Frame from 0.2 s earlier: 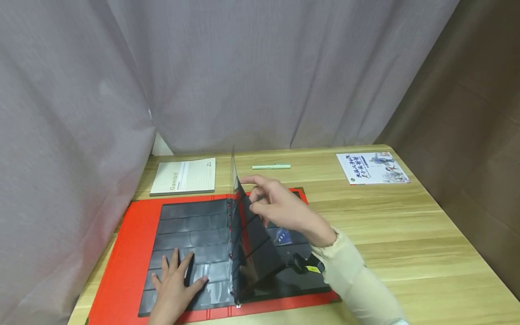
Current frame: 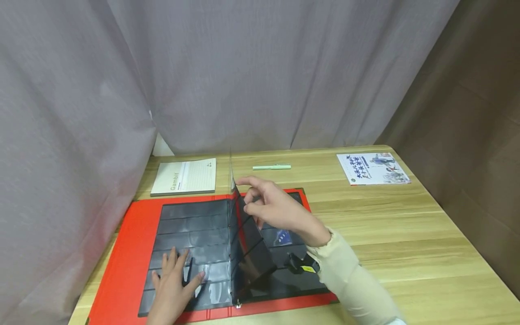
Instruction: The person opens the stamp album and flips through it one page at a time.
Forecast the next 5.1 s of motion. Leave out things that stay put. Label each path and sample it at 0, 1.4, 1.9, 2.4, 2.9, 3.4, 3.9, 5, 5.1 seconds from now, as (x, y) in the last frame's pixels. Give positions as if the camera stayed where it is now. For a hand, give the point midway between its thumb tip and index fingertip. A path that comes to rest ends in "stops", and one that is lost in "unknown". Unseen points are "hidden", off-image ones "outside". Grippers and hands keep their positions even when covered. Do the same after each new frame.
black album page with orange and grey stamps: (246, 233) (225, 232) (215, 229) (207, 233) (199, 237) (190, 244) (189, 249) (192, 253) (192, 254)
left hand: (205, 259) (232, 223) (211, 229) (194, 235) (167, 243) (146, 256) (147, 259) (161, 271) (162, 272)
right hand: (249, 194) (225, 197) (248, 194) (277, 193) (291, 187) (294, 189) (293, 192) (294, 208) (294, 208)

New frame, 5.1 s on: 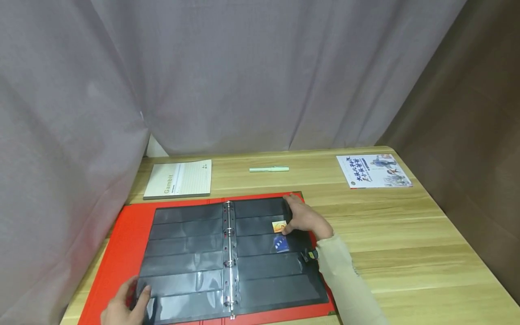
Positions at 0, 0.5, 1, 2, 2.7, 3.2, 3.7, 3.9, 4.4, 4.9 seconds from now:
left hand: (154, 280) (179, 269) (199, 270) (203, 275) stops
right hand: (292, 213) (293, 213) (293, 214) (293, 215) (293, 216) (293, 211) (299, 209) (302, 212) (312, 217) (315, 223)

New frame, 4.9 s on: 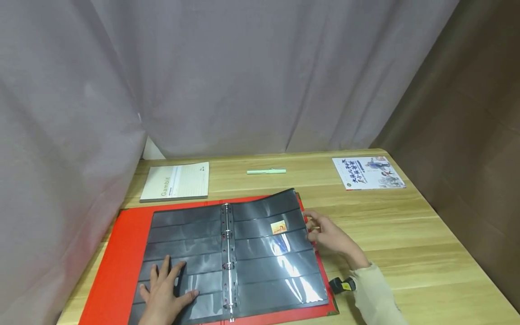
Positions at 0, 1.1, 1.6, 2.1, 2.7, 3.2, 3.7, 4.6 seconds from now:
black album page with orange and dark blue stamps: (274, 250) (275, 247) (274, 243) (270, 241) (266, 238) (258, 236) (250, 238) (236, 240)
right hand: (312, 224) (314, 224) (310, 216) (299, 208) (287, 201) (275, 196) (262, 194) (242, 195)

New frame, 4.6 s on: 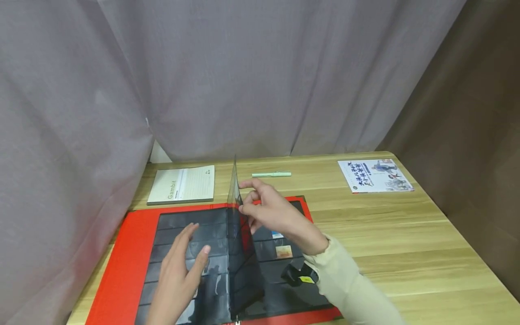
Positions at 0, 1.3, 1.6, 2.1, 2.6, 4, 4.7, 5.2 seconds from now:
black album page with orange and dark blue stamps: (241, 242) (213, 244) (205, 245) (193, 253) (187, 259) (189, 264) stops
left hand: (215, 233) (205, 236) (178, 240) (150, 252) (148, 261) (160, 284) (171, 277) (201, 264)
right hand: (247, 197) (273, 203) (287, 198) (294, 196) (297, 199) (297, 217) stops

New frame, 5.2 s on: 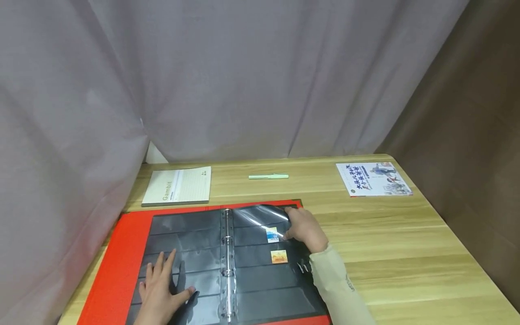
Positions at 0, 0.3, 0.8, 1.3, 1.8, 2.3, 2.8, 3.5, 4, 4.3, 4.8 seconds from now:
black album page with light blue and orange stamps: (273, 261) (273, 260) (273, 260) (273, 258) (273, 256) (272, 257) (272, 255) (271, 254) (268, 253) stops
left hand: (195, 268) (205, 271) (205, 272) stops
right hand: (293, 224) (294, 223) (294, 221) (307, 220) (310, 226) (311, 226) (312, 226) (308, 221) (305, 216) (302, 213) (293, 208)

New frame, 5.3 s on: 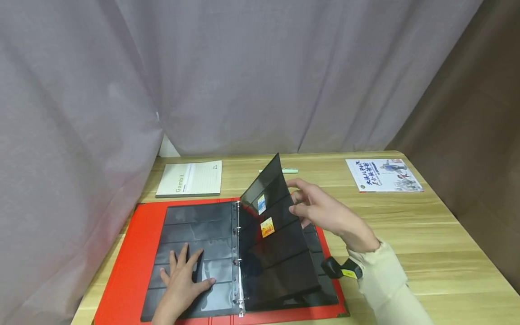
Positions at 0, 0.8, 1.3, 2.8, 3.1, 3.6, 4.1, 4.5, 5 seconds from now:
black album page with light blue and orange stamps: (271, 235) (262, 234) (255, 237) (232, 236) (229, 234) (218, 239) (212, 241) (212, 241) (219, 240)
left hand: (217, 264) (218, 264) (217, 264) (239, 240) (231, 242) (209, 249) (198, 253) (202, 258) (208, 253)
right hand: (293, 196) (273, 193) (260, 200) (244, 238) (254, 222) (265, 214) (274, 212) (270, 219) (277, 219)

